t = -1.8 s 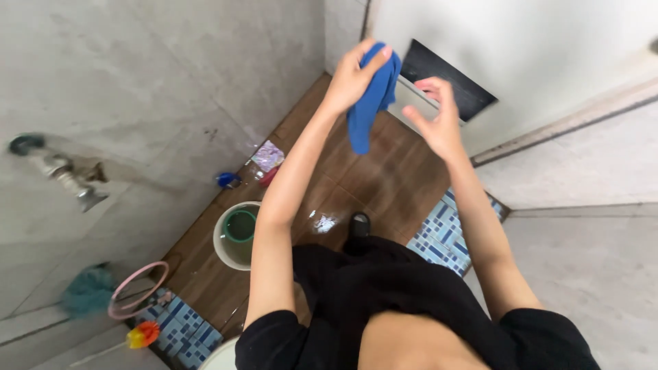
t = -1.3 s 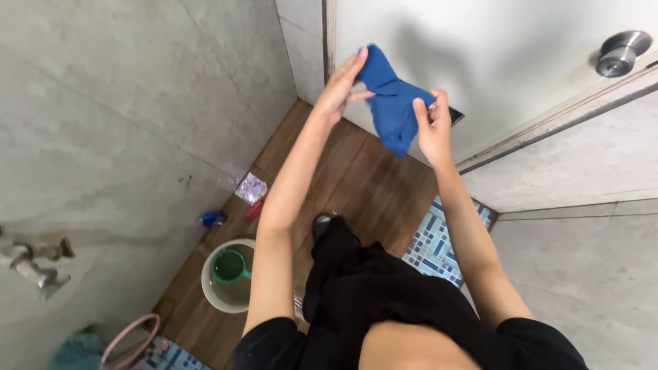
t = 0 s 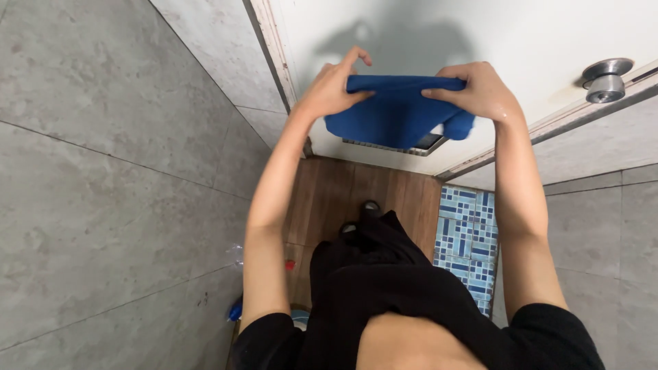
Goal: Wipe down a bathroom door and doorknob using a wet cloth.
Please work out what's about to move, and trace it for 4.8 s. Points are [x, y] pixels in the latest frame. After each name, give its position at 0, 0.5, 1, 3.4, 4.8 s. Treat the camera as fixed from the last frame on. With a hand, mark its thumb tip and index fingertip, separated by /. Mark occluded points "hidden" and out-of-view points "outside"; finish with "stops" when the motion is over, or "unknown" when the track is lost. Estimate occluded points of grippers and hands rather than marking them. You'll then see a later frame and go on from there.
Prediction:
blue cloth: [399, 108] [446, 99] [441, 72] outside hidden
left hand: [363, 88]/[366, 60] [395, 94]/[392, 103] [392, 47]/[386, 41] outside unknown
right hand: [426, 93]/[434, 90] [474, 54]/[460, 49] [472, 39]/[473, 45] outside unknown

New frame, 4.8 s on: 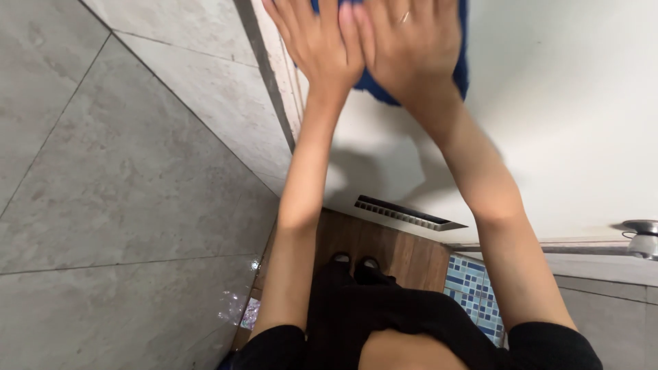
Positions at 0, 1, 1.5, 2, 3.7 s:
blue cloth: hidden [492, 44] [487, 70] [498, 72] [523, 64]

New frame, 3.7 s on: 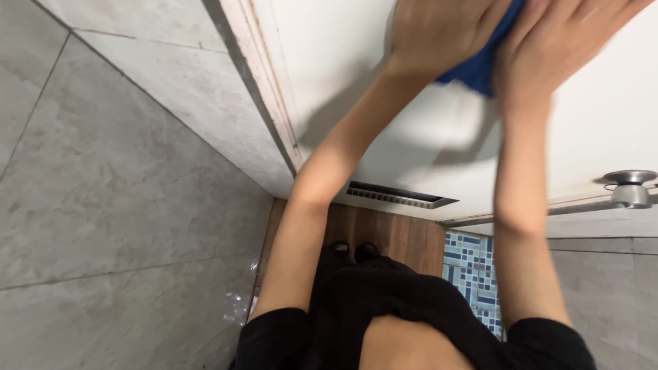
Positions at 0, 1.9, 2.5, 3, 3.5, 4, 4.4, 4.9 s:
blue cloth: [491, 36] hidden [329, 95] [387, 135] [538, 94] outside outside outside

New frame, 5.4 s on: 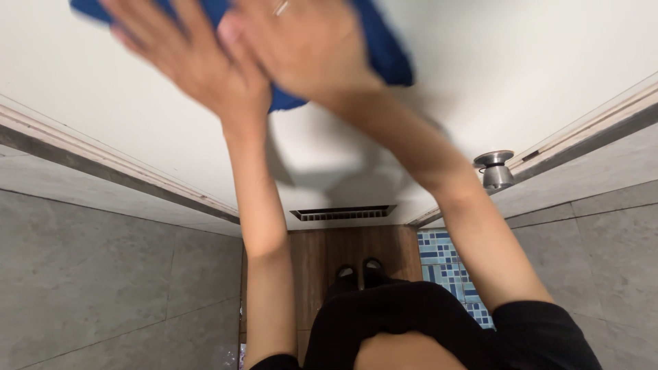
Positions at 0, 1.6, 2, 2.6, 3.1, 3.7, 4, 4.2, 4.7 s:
blue cloth: [257, 36] [619, 59] [507, 144] [605, 65] [574, 74] [404, 156] [396, 140] [384, 95] [230, 101]
left hand: [227, 24]/outside [626, 67]/[649, 32] [508, 150]/[530, 128] unknown
right hand: [223, 39]/outside [643, 47]/outside [498, 147]/[529, 129] [638, 46]/outside [618, 43]/outside [406, 157]/[418, 141] [399, 141]/[415, 119] [387, 99]/[406, 63] [169, 97]/[153, 44]

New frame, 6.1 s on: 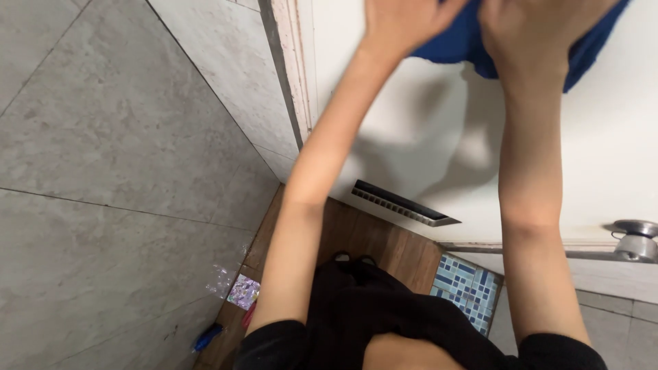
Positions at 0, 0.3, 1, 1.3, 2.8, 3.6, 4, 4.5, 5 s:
blue cloth: hidden hidden [378, 128] [386, 146] [629, 102] [573, 60] [423, 86] [515, 32] [364, 80]

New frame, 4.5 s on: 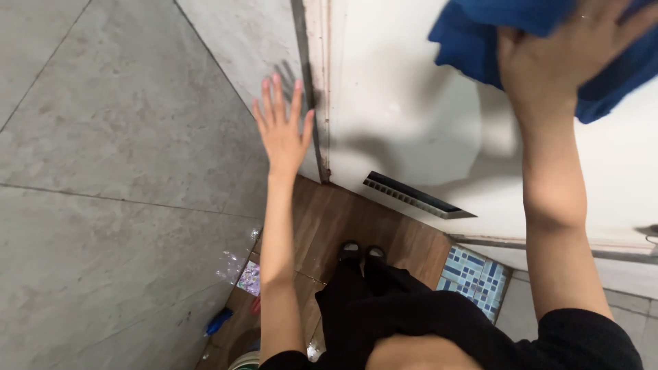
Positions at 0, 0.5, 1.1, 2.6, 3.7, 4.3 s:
blue cloth: [535, 43] [371, 85] [551, 50] [547, 16] [388, 146] [400, 146]
left hand: [310, 109]/[296, 81] [304, 84]/[292, 53] [303, 81]/[283, 51] [547, 7]/outside [393, 154]/[381, 130] [414, 156]/[395, 131]
right hand: [516, 30]/outside [348, 101]/[329, 70] [500, 49]/outside [548, 35]/outside [383, 163]/[389, 143] [397, 167]/[404, 150]

